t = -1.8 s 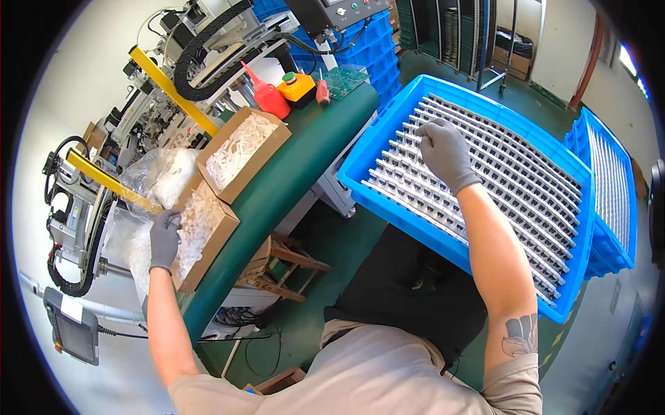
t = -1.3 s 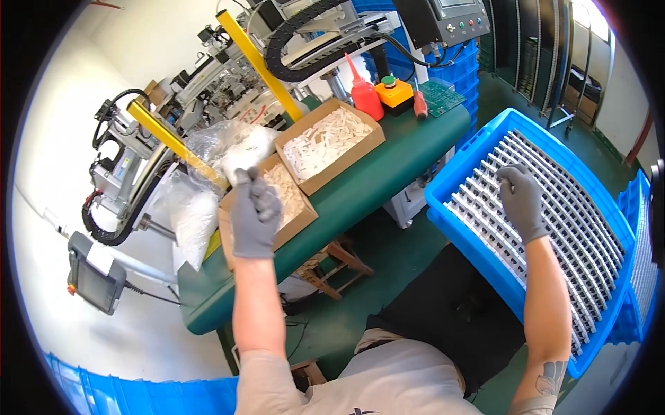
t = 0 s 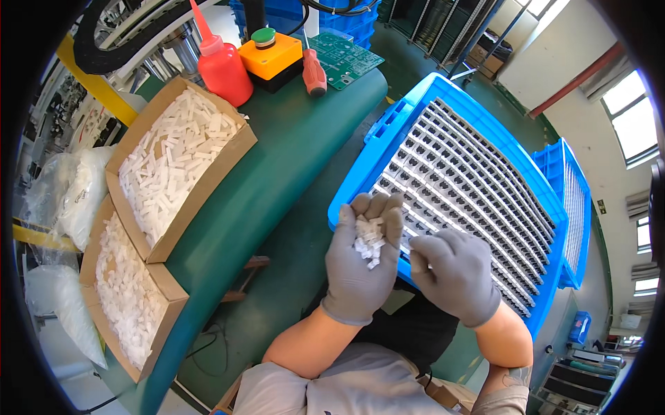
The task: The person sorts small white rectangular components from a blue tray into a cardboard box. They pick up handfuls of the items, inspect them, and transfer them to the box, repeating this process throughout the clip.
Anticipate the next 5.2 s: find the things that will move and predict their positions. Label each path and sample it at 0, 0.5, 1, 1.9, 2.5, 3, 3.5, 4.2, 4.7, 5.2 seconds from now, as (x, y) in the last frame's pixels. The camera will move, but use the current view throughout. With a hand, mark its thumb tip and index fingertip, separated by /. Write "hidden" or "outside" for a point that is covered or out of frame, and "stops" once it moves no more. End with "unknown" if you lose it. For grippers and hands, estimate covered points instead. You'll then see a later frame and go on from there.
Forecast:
handful of small white plastic clips: (369, 240) (369, 288) (370, 289) (379, 264) (376, 279) (373, 279) (372, 277) (380, 275) (379, 280) (377, 282)
left hand: (342, 210)/(371, 202) (348, 224)/(374, 229) (355, 228)/(383, 233) (356, 226)/(391, 212) (357, 239)/(382, 251) (360, 238)/(385, 264) (359, 237)/(386, 260) (360, 233)/(406, 220) (359, 238)/(391, 247) (366, 231)/(381, 272)
right hand: (419, 249)/(421, 242) (412, 194)/(414, 192) (411, 195)/(412, 192) (400, 281)/(395, 266) (411, 197)/(415, 198) (395, 193)/(401, 194) (407, 193)/(400, 187) (399, 270)/(396, 256) (424, 198)/(428, 193) (404, 186)/(407, 182)

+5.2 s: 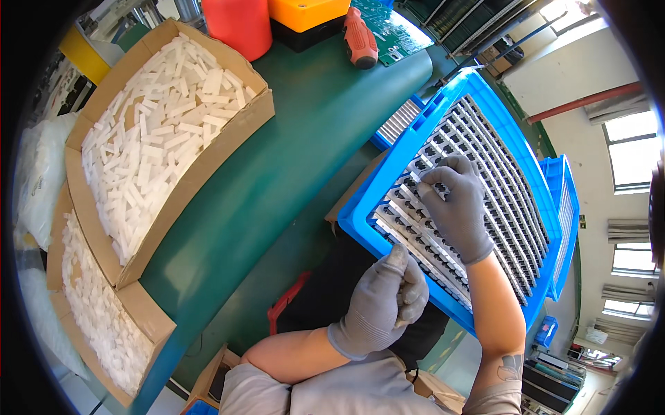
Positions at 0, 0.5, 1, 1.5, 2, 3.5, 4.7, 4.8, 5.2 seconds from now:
handful of small white plastic clips: (400, 301) (399, 297) (401, 295) (438, 315) (478, 313) (497, 304) (500, 303) (497, 302) (498, 309)
left hand: (393, 241)/(403, 288) (395, 242)/(404, 285) (393, 241)/(409, 285) (436, 258)/(466, 281) (486, 273)/(496, 296) (503, 266)/(509, 290) (503, 270)/(517, 286) (499, 269)/(515, 282) (500, 277)/(518, 284)
right hand: (425, 186)/(429, 183) (436, 190)/(430, 181) (446, 196)/(438, 176) (455, 302)/(457, 288) (519, 309)/(521, 304) (524, 308)/(526, 309) (521, 317)/(527, 307) (521, 321)/(530, 312) (497, 328)/(504, 322)

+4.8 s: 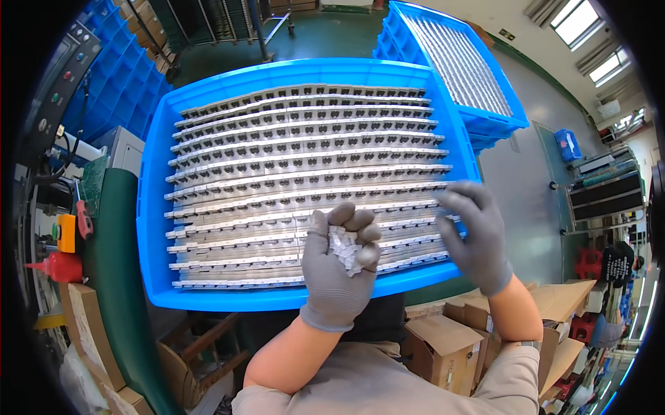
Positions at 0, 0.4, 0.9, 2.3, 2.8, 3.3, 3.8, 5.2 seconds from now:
handful of small white plastic clips: (344, 249) (360, 251) (366, 250) (353, 251) (353, 253) (354, 252) (355, 255) (361, 246)
left hand: (311, 215)/(345, 207) (325, 218)/(362, 200) (334, 219)/(368, 200) (329, 209)/(358, 223) (328, 210)/(359, 221) (330, 211)/(361, 222) (331, 211)/(361, 228) (329, 215)/(363, 203)
right hand: (444, 222)/(442, 203) (380, 274)/(381, 262) (387, 266)/(393, 256) (454, 194)/(450, 186) (456, 205)/(445, 191) (455, 203)/(446, 190) (443, 186)/(442, 181) (373, 286)/(375, 271)

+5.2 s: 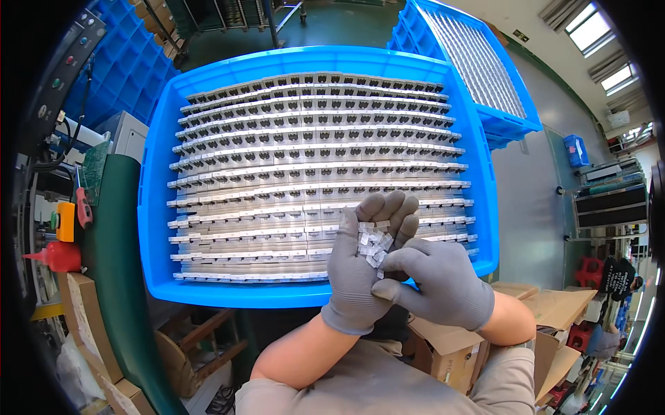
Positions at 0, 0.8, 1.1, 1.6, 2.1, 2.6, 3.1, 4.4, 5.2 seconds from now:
left hand: (342, 211)/(378, 200) (341, 211)/(368, 210) (342, 211)/(369, 210) (342, 212)/(369, 212) (341, 212)/(376, 204) (347, 214)/(388, 192) (349, 215)/(386, 193) (343, 212)/(371, 210) (343, 213)/(374, 213)
right hand: (384, 287)/(387, 271) (464, 189)/(463, 183) (455, 185)/(456, 181) (456, 188)/(453, 185) (460, 196)/(456, 183) (400, 256)/(394, 239) (403, 253)/(405, 241) (441, 190)/(442, 184) (452, 203)/(437, 189)

